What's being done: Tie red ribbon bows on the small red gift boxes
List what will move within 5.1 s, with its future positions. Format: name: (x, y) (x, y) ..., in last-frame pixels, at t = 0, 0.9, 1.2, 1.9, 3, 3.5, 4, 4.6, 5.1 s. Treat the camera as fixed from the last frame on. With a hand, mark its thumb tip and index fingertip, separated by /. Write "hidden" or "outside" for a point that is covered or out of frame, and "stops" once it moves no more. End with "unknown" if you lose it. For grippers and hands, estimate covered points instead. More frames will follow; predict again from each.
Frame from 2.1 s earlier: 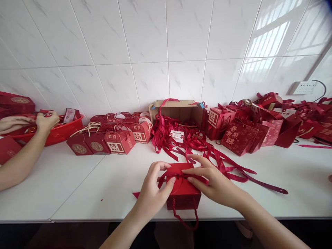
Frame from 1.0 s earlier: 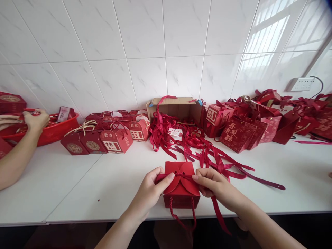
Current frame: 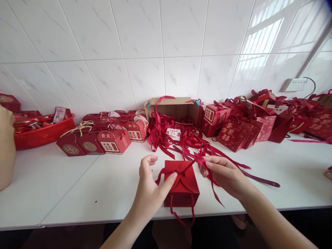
red gift box with cord handles: (181, 184) (182, 186) (180, 187) (179, 190) (178, 192) (180, 191) (178, 195) (178, 188) (180, 192)
red satin ribbon: (191, 164) (183, 167) (179, 168) (180, 162) (173, 168) (177, 167) (176, 168) (181, 169) (181, 181)
left hand: (173, 173)/(159, 160) (172, 168)/(169, 161) (169, 167)/(165, 175) (179, 154)/(186, 157) (175, 167)/(173, 166) (175, 166)/(175, 166) (174, 166)/(176, 164) (174, 169)/(175, 170) (175, 173)/(176, 178)
right hand: (205, 163)/(203, 169) (184, 165)/(183, 171) (182, 167)/(180, 175) (176, 173)/(176, 180) (178, 167)/(174, 166) (179, 170)/(178, 174) (176, 171)/(177, 180) (181, 167)/(177, 174) (194, 181)/(190, 170)

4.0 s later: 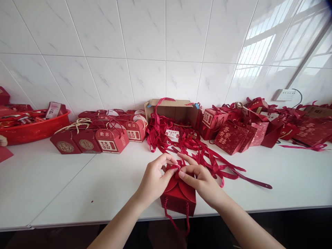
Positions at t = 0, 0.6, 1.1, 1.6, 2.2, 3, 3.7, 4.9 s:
red gift box with cord handles: (178, 194) (179, 187) (181, 191) (181, 192) (181, 193) (183, 191) (184, 191) (185, 195)
red satin ribbon: (177, 167) (182, 169) (182, 180) (179, 180) (178, 181) (178, 179) (182, 176) (186, 179)
left hand: (175, 165)/(177, 164) (175, 168)/(175, 170) (176, 172)/(177, 177) (172, 171)/(177, 176) (145, 153)/(151, 156) (176, 163)/(175, 174) (184, 168)/(170, 174) (187, 175)/(182, 180)
right hand: (178, 170)/(178, 180) (182, 166)/(177, 174) (195, 180)/(191, 170) (191, 171)/(178, 175) (187, 187)/(171, 188) (188, 185)/(173, 188) (190, 169)/(192, 167) (193, 169)/(202, 177)

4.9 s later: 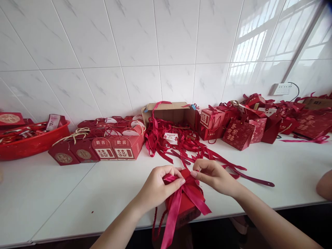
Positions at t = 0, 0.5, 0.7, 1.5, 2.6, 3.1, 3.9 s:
red gift box with cord handles: (184, 201) (183, 202) (184, 202) (183, 201) (183, 200) (185, 204) (259, 148)
red satin ribbon: (184, 184) (184, 186) (184, 187) (179, 186) (180, 187) (181, 191) (269, 138)
left hand: (184, 180)/(180, 185) (185, 185)/(178, 190) (186, 186)/(176, 190) (171, 161)/(169, 179) (155, 170)/(164, 170) (155, 189)/(157, 184) (154, 190)/(158, 186)
right hand: (190, 173)/(200, 181) (191, 170)/(199, 178) (190, 169)/(198, 177) (181, 184)/(181, 184) (211, 206)/(209, 189) (203, 222)/(197, 169) (248, 162)/(274, 153)

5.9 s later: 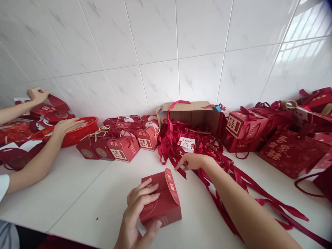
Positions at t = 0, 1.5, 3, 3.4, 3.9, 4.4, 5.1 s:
small red gift box with printed flaps: (161, 200) (161, 202) (166, 200) (161, 203) (157, 201) (167, 195) (169, 198)
red satin ribbon: hidden (190, 171) (169, 180) (175, 197) (163, 187) (232, 158) (173, 191)
left hand: (157, 218)/(159, 198) (156, 188)/(158, 180) (160, 183)/(165, 184) (153, 179)/(157, 181) (144, 193)/(143, 179) (148, 180)/(150, 174) (147, 179)/(150, 172)
right hand: (184, 169)/(178, 168) (184, 168)/(198, 177) (173, 180)/(183, 187) (165, 169)/(163, 166) (166, 161)/(168, 168) (227, 127)/(215, 137) (163, 176)/(167, 184)

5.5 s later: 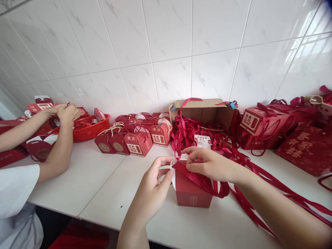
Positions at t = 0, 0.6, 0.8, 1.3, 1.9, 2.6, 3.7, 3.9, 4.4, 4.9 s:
small red gift box with printed flaps: (193, 187) (194, 187) (194, 187) (193, 185) (194, 184) (194, 184) (196, 184) (196, 184) (198, 184) (199, 183)
red satin ribbon: (200, 179) (203, 185) (203, 186) (165, 164) (190, 165) (192, 164) stops
left hand: (174, 167)/(174, 162) (173, 164)/(176, 162) (174, 164)/(176, 163) (134, 158)/(126, 159) (144, 159)/(137, 155) (176, 163)/(173, 172) (172, 162)/(160, 172) (173, 162)/(161, 172) (175, 162)/(162, 173) (177, 165)/(164, 174)
right hand: (189, 167)/(192, 174) (190, 171)/(195, 179) (190, 171)/(197, 177) (188, 160)/(189, 166) (217, 171)/(210, 170) (217, 159)/(214, 159) (219, 162)/(215, 163) (220, 161)/(218, 166) (212, 161)/(227, 165) (208, 152)/(223, 159)

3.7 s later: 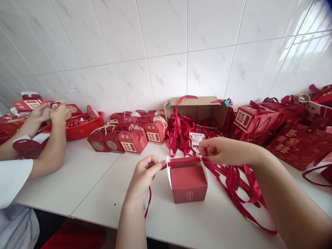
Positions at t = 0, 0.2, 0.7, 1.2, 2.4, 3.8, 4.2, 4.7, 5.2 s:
red satin ribbon: (184, 162) (184, 162) (186, 162) (186, 163) (187, 162) (187, 161) (186, 163) (186, 165) (186, 170)
left hand: (165, 160)/(153, 171) (166, 160)/(154, 171) (167, 161)/(155, 171) (170, 163)/(157, 172) (172, 164)/(158, 172) (175, 166)/(163, 172) (177, 166)/(166, 171) (178, 166)/(169, 175) (171, 168)/(162, 177)
right hand: (210, 160)/(207, 161) (211, 158)/(210, 163) (204, 159)/(218, 163) (200, 150)/(215, 156) (204, 163)/(205, 155) (211, 163)/(208, 158) (198, 173)/(200, 168) (198, 171)/(205, 166) (207, 181)/(211, 171)

